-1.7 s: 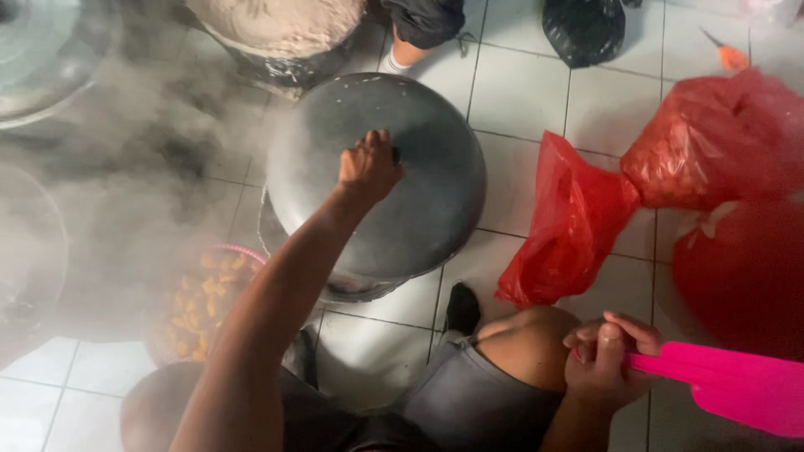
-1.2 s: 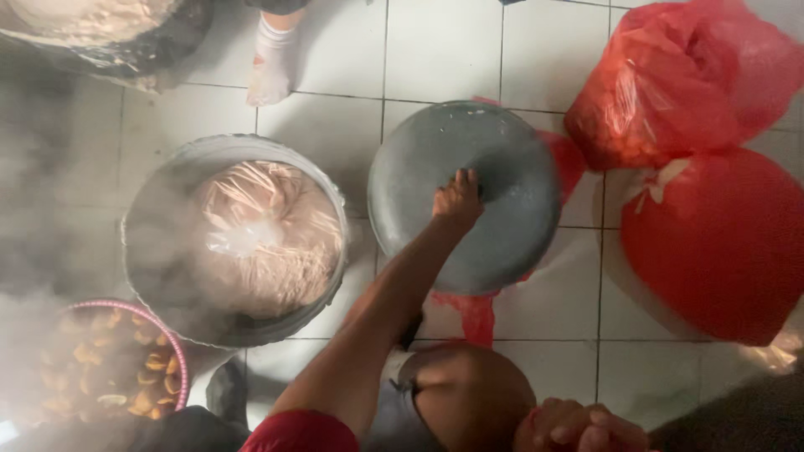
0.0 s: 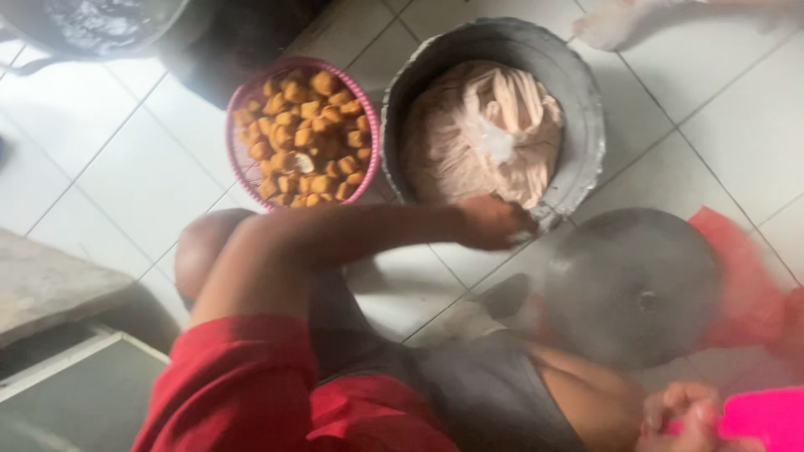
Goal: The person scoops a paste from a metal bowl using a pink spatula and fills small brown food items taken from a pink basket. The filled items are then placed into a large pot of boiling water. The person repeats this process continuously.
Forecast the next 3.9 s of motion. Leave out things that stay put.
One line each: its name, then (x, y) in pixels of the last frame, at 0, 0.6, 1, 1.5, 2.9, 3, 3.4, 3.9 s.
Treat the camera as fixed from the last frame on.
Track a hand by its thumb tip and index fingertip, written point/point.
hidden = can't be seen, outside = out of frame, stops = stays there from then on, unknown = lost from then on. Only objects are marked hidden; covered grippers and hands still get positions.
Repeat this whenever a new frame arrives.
pink spatula: (747, 421) (458, 193) (441, 213) (435, 186) (454, 214) (451, 212) (479, 214) (479, 233)
brown fried tofu piece: hidden hidden hidden (264, 159) (388, 212) (389, 216) (399, 236) (404, 240)
left hand: (509, 241)/(526, 231) (217, 201)/(220, 180) (235, 169)/(233, 142) (308, 182)/(291, 161) (417, 203)/(417, 198) (413, 207)/(420, 194) (412, 249)/(425, 202) (436, 234)/(435, 206)
right hand: (691, 389)/(693, 387) (472, 213)/(466, 198) (456, 221)/(444, 212) (444, 211)/(438, 202) (465, 235)/(443, 239) (465, 236)/(450, 238) (484, 237)/(492, 231) (493, 252)/(508, 250)

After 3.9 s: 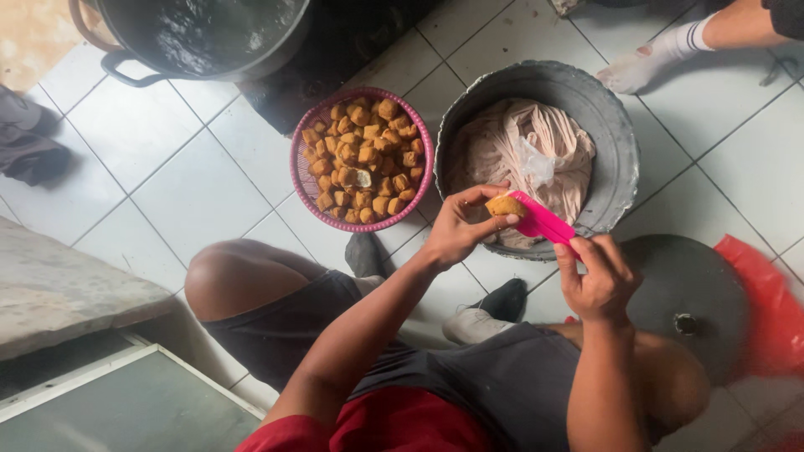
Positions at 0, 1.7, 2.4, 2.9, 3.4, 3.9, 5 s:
pink spatula: (549, 223) (532, 205) (526, 219) (566, 178) (553, 175) (538, 155) (528, 181)
brown fried tofu piece: (504, 206) hidden (263, 18) stops
brown fried tofu piece: hidden hidden hidden (523, 183) (539, 163) (507, 142) hidden
right hand: (561, 239)/(573, 239) (538, 223)/(508, 229) (510, 232)/(498, 231) (539, 191)/(534, 192) (558, 193)/(527, 200) (543, 176)/(547, 180) (539, 192)/(528, 208)

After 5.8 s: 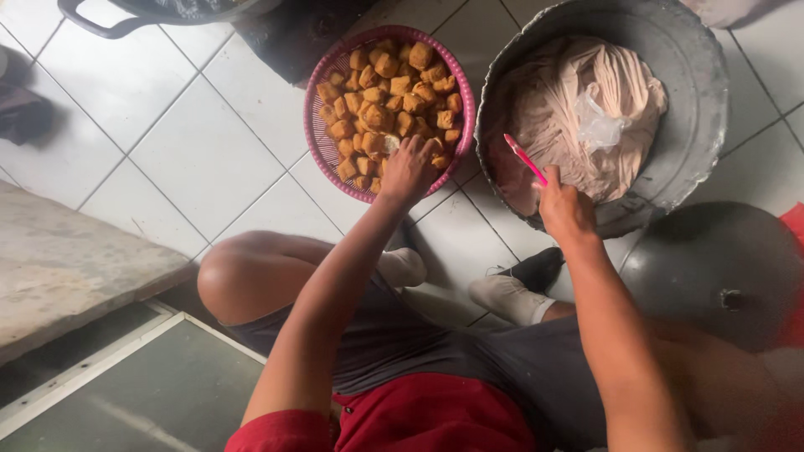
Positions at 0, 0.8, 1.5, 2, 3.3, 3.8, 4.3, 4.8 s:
pink spatula: (530, 163) (528, 192) (578, 149) (566, 179) (624, 157) (613, 161) (536, 181) (579, 171)
brown fried tofu piece: hidden hidden (523, 196) (513, 153) (540, 153) (565, 191) (548, 109) (179, 15)
left hand: (430, 167)/(432, 149) (422, 143)/(411, 142) (514, 175)/(503, 161) (521, 133)/(514, 130) (534, 138)/(530, 100) (548, 155)/(549, 120) (550, 97)/(537, 66) (218, 6)/outside
right hand: (538, 187)/(547, 176) (536, 200)/(528, 196) (543, 184)/(547, 175) (588, 190)/(549, 204) (627, 184)/(638, 175) (627, 196)/(612, 192) (553, 189)/(529, 198) (593, 185)/(572, 194)

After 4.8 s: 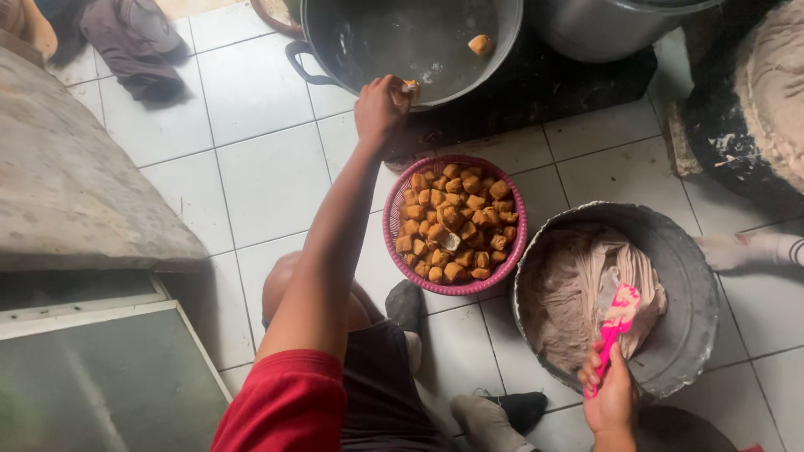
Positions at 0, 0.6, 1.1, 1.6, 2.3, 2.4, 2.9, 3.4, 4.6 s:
pink spatula: (612, 329) (617, 323) (582, 312) (538, 333) (631, 292) (644, 294) (626, 313) (663, 307) (671, 340)
brown fried tofu piece: (407, 92) (384, 72) stops
brown fried tofu piece: hidden hidden hidden hidden (587, 292) (593, 298) (607, 261) (642, 279) (690, 304)
left hand: (409, 95)/(401, 86) (459, 220)/(457, 203) (461, 190)/(461, 190) (493, 212)/(498, 214) (581, 291)/(587, 282) (583, 293)/(590, 285) (605, 263)/(603, 262) (627, 302)/(648, 269) (684, 327)/(696, 288)
right hand: (621, 345)/(599, 346) (615, 331)/(596, 329) (579, 331)/(573, 323) (550, 345)/(541, 336) (596, 303)/(593, 303) (607, 308)/(605, 307) (642, 331)/(605, 324) (667, 335)/(665, 327) (678, 361)/(645, 351)

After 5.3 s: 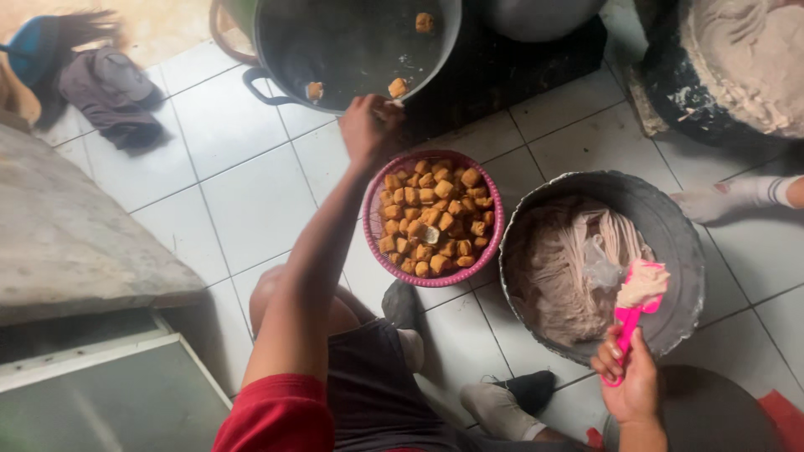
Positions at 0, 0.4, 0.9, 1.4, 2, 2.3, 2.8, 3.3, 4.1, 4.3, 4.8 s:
pink spatula: (631, 314) (621, 300) (619, 311) (623, 295) (613, 306) (621, 298) (647, 267) (669, 274) (617, 293) (590, 296) (604, 324)
brown fried tofu piece: (381, 113) (388, 106) (396, 97) stops
brown fried tofu piece: hidden hidden hidden (573, 294) (574, 267) (606, 269) (626, 257) (603, 205) (622, 219) (606, 202) (361, 111)
left hand: (403, 119)/(391, 110) (406, 108)/(399, 96) (419, 191)/(419, 173) (581, 298)/(566, 289) (575, 271)/(574, 274) (595, 287)/(601, 269) (618, 289)/(629, 238) (605, 228)/(611, 196) (644, 246)/(647, 223) (612, 224)/(609, 206) (371, 109)/(362, 97)
right hand: (641, 332)/(615, 332) (631, 319)/(607, 323) (614, 331)/(599, 326) (580, 304)/(586, 303) (621, 320)/(586, 318) (619, 316)/(595, 311) (639, 294)/(636, 284) (666, 299)/(670, 290) (621, 301)/(598, 299) (599, 297)/(575, 296) (611, 338)/(588, 338)

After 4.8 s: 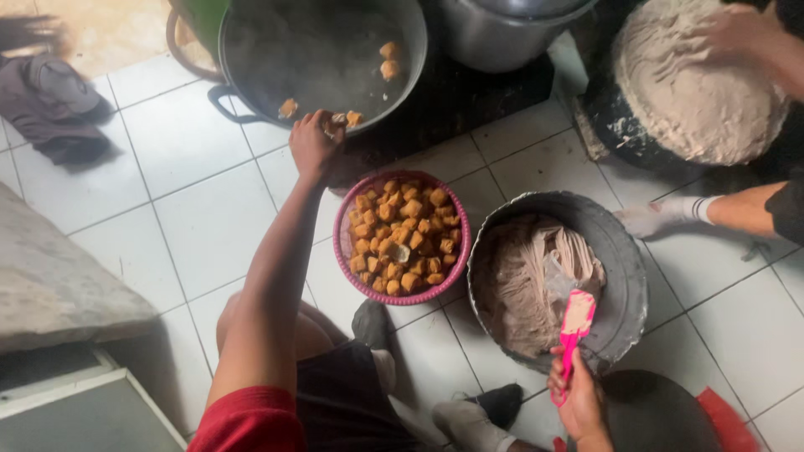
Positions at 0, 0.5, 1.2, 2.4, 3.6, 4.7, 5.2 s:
pink spatula: (572, 336) (528, 321) (503, 314) (576, 275) (568, 281) (580, 288) (568, 298)
brown fried tofu piece: (334, 124) (339, 106) stops
brown fried tofu piece: hidden hidden hidden (542, 284) (558, 257) (537, 259) (530, 250)
left hand: (347, 124)/(337, 111) (418, 195)/(417, 178) (413, 247)/(418, 227) (541, 292)/(531, 276) (546, 258)/(552, 255) (546, 272)/(546, 258) (525, 259)/(537, 241)
right hand: (578, 350)/(557, 350) (537, 333)/(534, 329) (512, 323)/(506, 316) (541, 292)/(547, 286) (571, 306)/(553, 302) (583, 313)/(596, 308) (576, 323)/(580, 320)

